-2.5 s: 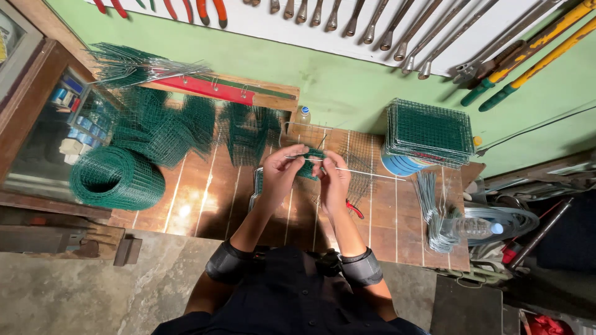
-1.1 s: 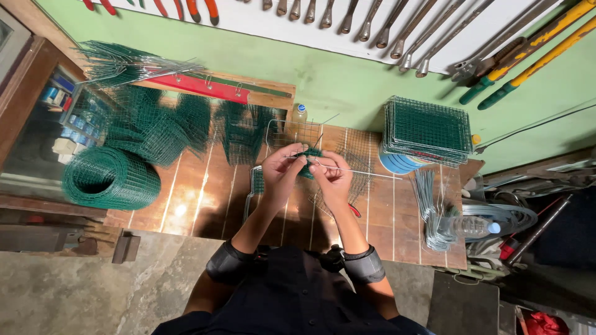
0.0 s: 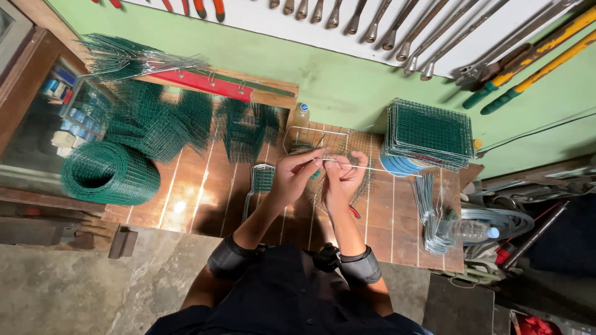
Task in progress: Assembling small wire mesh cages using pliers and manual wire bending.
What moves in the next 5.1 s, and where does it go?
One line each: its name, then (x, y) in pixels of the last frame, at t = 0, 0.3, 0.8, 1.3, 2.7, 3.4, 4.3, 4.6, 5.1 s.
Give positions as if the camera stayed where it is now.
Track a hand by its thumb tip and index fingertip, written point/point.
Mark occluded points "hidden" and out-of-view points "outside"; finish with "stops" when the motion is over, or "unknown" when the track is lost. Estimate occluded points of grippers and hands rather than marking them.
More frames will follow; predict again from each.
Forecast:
bent wire frame with mesh panel: (324, 152) (324, 149) (320, 149) (315, 160) (312, 149) (309, 130) (310, 135) (315, 136) (327, 134)
left hand: (319, 162)/(325, 149) (319, 161)/(323, 150) (303, 158)/(300, 143) (299, 162)/(298, 159) (305, 153)/(298, 144) (307, 156)/(305, 140) (311, 154)/(304, 145) (312, 153)/(301, 143) (322, 158)/(322, 151)
right hand: (328, 164)/(351, 151) (328, 160)/(347, 156) (330, 155)/(347, 153) (331, 145)/(342, 132) (322, 154)/(341, 145) (321, 147)/(321, 140) (322, 154)/(324, 144) (323, 154)/(325, 144) (333, 156)/(338, 155)

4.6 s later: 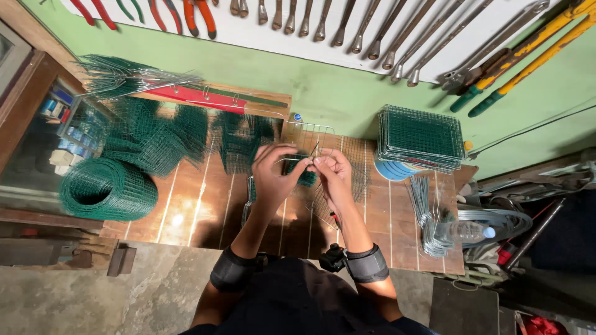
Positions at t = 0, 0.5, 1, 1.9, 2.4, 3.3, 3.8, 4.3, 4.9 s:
bent wire frame with mesh panel: (308, 142) (320, 140) (332, 145) (344, 145) (350, 151) (358, 157) stops
left hand: (306, 160)/(295, 150) (316, 164)/(317, 157) (327, 166)/(326, 161) (333, 167)/(333, 160) (334, 177)/(338, 160) (342, 174)/(345, 162) (340, 173)/(343, 165) (346, 180)/(345, 161) (343, 177)/(340, 163)
right hand: (317, 160)/(319, 151) (327, 162)/(333, 160) (337, 165)/(342, 162) (348, 167)/(353, 165) (362, 167)/(364, 163) (365, 174)/(371, 169) stops

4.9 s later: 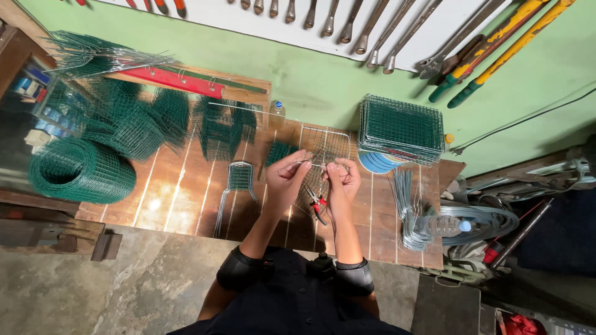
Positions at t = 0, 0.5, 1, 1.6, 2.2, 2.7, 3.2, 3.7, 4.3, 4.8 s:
bent wire frame with mesh panel: (325, 147) (321, 149) (318, 150) (309, 155) (307, 163) (299, 163) (227, 143) (202, 151) (210, 149) (218, 157)
left hand: (307, 165)/(305, 151) (303, 164)/(301, 153) (300, 165)/(300, 154) (290, 166)/(287, 149) (276, 167)/(270, 147) (280, 167)/(284, 161) (228, 163)/(231, 147) (211, 171)/(212, 161) (216, 175)/(220, 165) (219, 180)/(224, 172)
right hand: (331, 166)/(336, 160) (326, 166)/(331, 162) (323, 167)/(328, 163) (328, 169)/(329, 161) (331, 168)/(332, 159) (315, 171)/(330, 151) (249, 168)/(262, 133) (232, 174)/(234, 160) (237, 173)/(238, 164) (245, 179)/(245, 181)

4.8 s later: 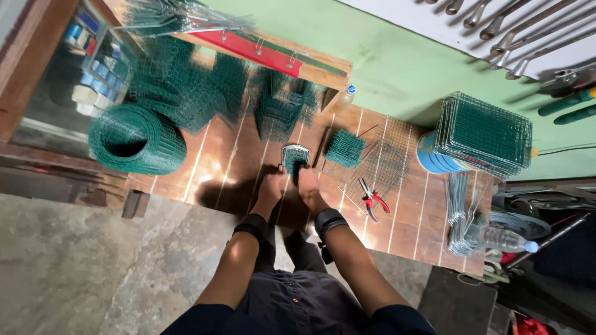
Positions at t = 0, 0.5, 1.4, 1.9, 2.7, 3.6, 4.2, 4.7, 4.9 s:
bent wire frame with mesh panel: (295, 160) (304, 169) (357, 218) (329, 178) stops
bent wire frame: hidden hidden hidden hidden (491, 268) (539, 280) (583, 283) (519, 258) (476, 234)
left hand: (282, 177)/(289, 170) (292, 191)/(296, 173) (383, 235)/(384, 213) (484, 248)/(491, 227) (471, 276)/(478, 251) (527, 269)/(528, 255) (572, 287)/(577, 267) (504, 256)/(505, 238) (456, 237)/(458, 219)
right hand: (301, 173)/(300, 175) (311, 183)/(313, 172) (489, 259)/(492, 252) outside (513, 275)/(513, 269) (563, 303)/(563, 301) (580, 304)/(585, 299) (533, 281)/(536, 269) (489, 261)/(488, 250)

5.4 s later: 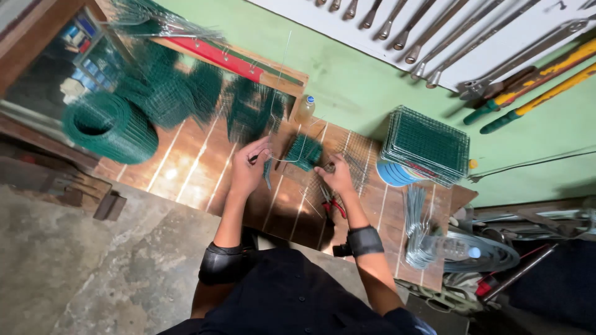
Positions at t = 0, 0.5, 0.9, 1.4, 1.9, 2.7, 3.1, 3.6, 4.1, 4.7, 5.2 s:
bent wire frame: (284, 152) (256, 135) (256, 127) (254, 126) (264, 119) (279, 134) (285, 139) (287, 136) (282, 129) stops
small green mesh square: hidden (299, 146) (295, 137) (301, 123) (323, 91) (284, 129) (289, 134) (288, 134) (281, 131) stops
left hand: (267, 151)/(268, 137) (244, 138)/(245, 124) (243, 129)/(245, 116) (240, 127)/(242, 115) (250, 118)/(251, 104) (263, 130)/(269, 118) (266, 132)/(274, 120) (266, 133)/(274, 118) (289, 143)/(267, 109) (284, 137)/(273, 110) (285, 140)/(272, 111)
right hand: (316, 168)/(327, 152) (297, 162)/(311, 136) (293, 150)/(309, 121) (296, 134)/(312, 107) (313, 109)/(339, 93) (299, 148)/(308, 111) (305, 140)/(327, 116) (306, 139)/(320, 125) (301, 133)/(314, 120) (305, 129)/(310, 121) (305, 127)/(316, 119)

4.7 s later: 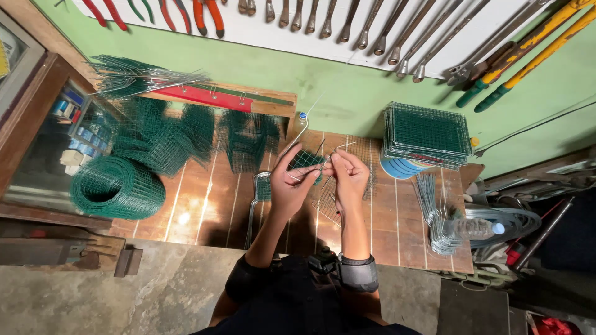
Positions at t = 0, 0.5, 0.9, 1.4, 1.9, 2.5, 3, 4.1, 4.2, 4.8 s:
left hand: (314, 172)/(300, 144) (315, 175)/(298, 144) (317, 178)/(296, 144) (314, 176)/(296, 144) (314, 176)/(294, 143) (313, 175)/(293, 146) (311, 175)/(292, 146) (309, 178)/(292, 146) (308, 179)/(291, 145) (311, 185)/(298, 150)

